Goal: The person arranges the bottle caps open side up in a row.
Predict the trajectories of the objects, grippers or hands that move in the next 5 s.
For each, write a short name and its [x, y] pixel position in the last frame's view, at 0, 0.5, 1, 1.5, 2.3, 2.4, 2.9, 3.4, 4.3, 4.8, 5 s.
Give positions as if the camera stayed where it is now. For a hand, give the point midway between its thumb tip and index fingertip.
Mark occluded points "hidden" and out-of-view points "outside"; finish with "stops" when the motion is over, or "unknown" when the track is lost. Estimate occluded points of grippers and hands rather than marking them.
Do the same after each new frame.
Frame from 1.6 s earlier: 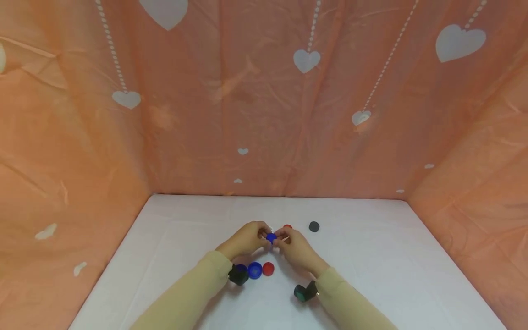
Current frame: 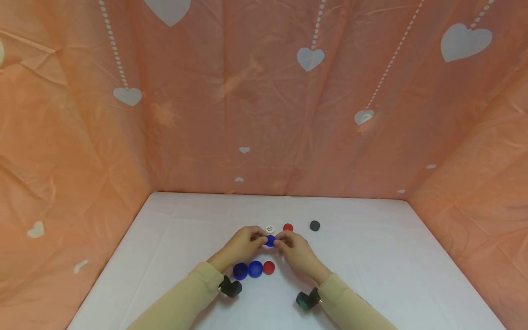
small blue bottle cap: [271, 241] [272, 242] [274, 246] [278, 251] [280, 264] stops
left hand: [265, 240] [266, 241] [269, 249] [274, 254] [274, 270] [274, 270] [273, 270] [274, 269] [295, 245] stops
right hand: [271, 242] [270, 245] [272, 248] [275, 254] [279, 266] [279, 267] [278, 269] [277, 269] [304, 244] [302, 247] [302, 248]

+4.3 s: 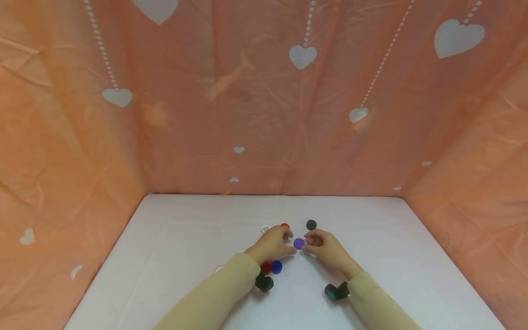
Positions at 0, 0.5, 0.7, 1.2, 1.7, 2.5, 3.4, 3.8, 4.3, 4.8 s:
purple bottle cap: [299, 244] [299, 244] [299, 245] [298, 245] [288, 245] [284, 244] [282, 243] [283, 243] [283, 242] [283, 249]
left hand: [291, 246] [291, 248] [292, 248] [292, 248] [283, 247] [279, 247] [277, 246] [277, 245] [277, 242] [278, 251]
right hand: [300, 244] [298, 247] [298, 248] [296, 249] [286, 248] [282, 248] [282, 244] [284, 245] [285, 243] [281, 251]

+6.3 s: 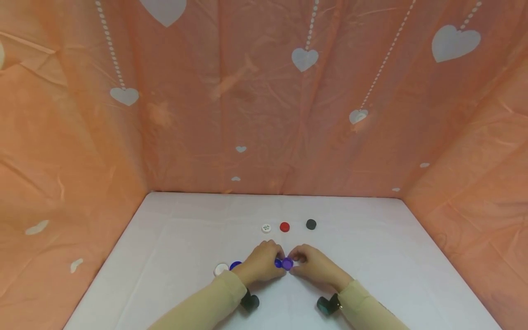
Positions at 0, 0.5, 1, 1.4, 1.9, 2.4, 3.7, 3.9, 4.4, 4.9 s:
left hand: [281, 267] [261, 238] [258, 234] [258, 234] [259, 237] [264, 230] [271, 234] [269, 233] stops
right hand: [286, 265] [284, 246] [268, 233] [266, 233] [264, 237] [268, 228] [275, 233] stops

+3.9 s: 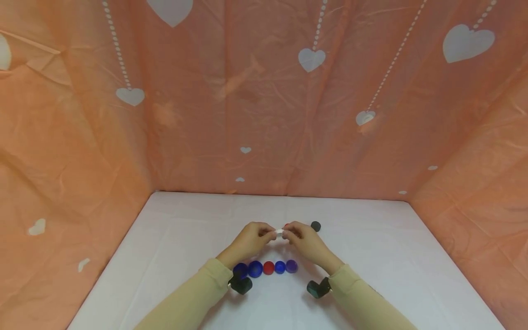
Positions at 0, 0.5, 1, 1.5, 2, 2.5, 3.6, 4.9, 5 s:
small white printed bottle cap: [279, 232] [278, 233] [278, 235] [280, 237] [292, 246] [303, 257] [303, 265] stops
left hand: [274, 235] [272, 233] [272, 232] [274, 237] [286, 249] [297, 264] [297, 269] [277, 235] [277, 236]
right hand: [279, 233] [280, 234] [279, 235] [280, 240] [290, 249] [302, 259] [302, 269] [286, 231] [284, 232]

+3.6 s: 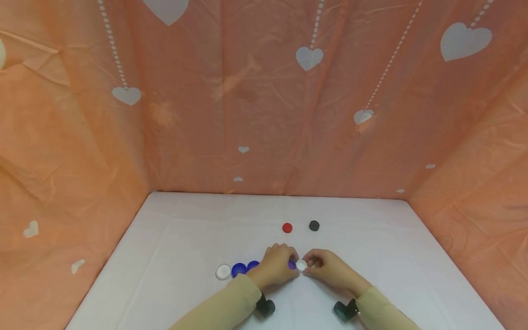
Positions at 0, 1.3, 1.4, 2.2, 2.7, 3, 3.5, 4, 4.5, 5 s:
red bottle cap: [287, 227] [287, 227] [284, 228] [278, 233] [277, 232] [280, 231] [284, 233] [285, 239] stops
left hand: [295, 269] [276, 235] [275, 235] [274, 238] [274, 237] [278, 236] [282, 237] stops
right hand: [301, 268] [284, 231] [282, 232] [278, 236] [277, 236] [280, 235] [284, 235] [285, 240] stops

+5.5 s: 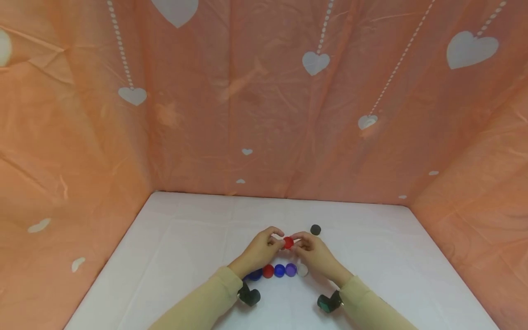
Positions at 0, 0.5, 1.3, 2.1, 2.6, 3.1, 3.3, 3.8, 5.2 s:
red bottle cap: [288, 243] [294, 246] [311, 261] [313, 268] stops
left hand: [282, 240] [289, 248] [309, 266] [307, 271] [307, 272] [307, 266] [303, 249] [306, 239] [303, 234]
right hand: [288, 244] [292, 247] [310, 263] [311, 270] [312, 271] [312, 263] [313, 246] [315, 230] [306, 234]

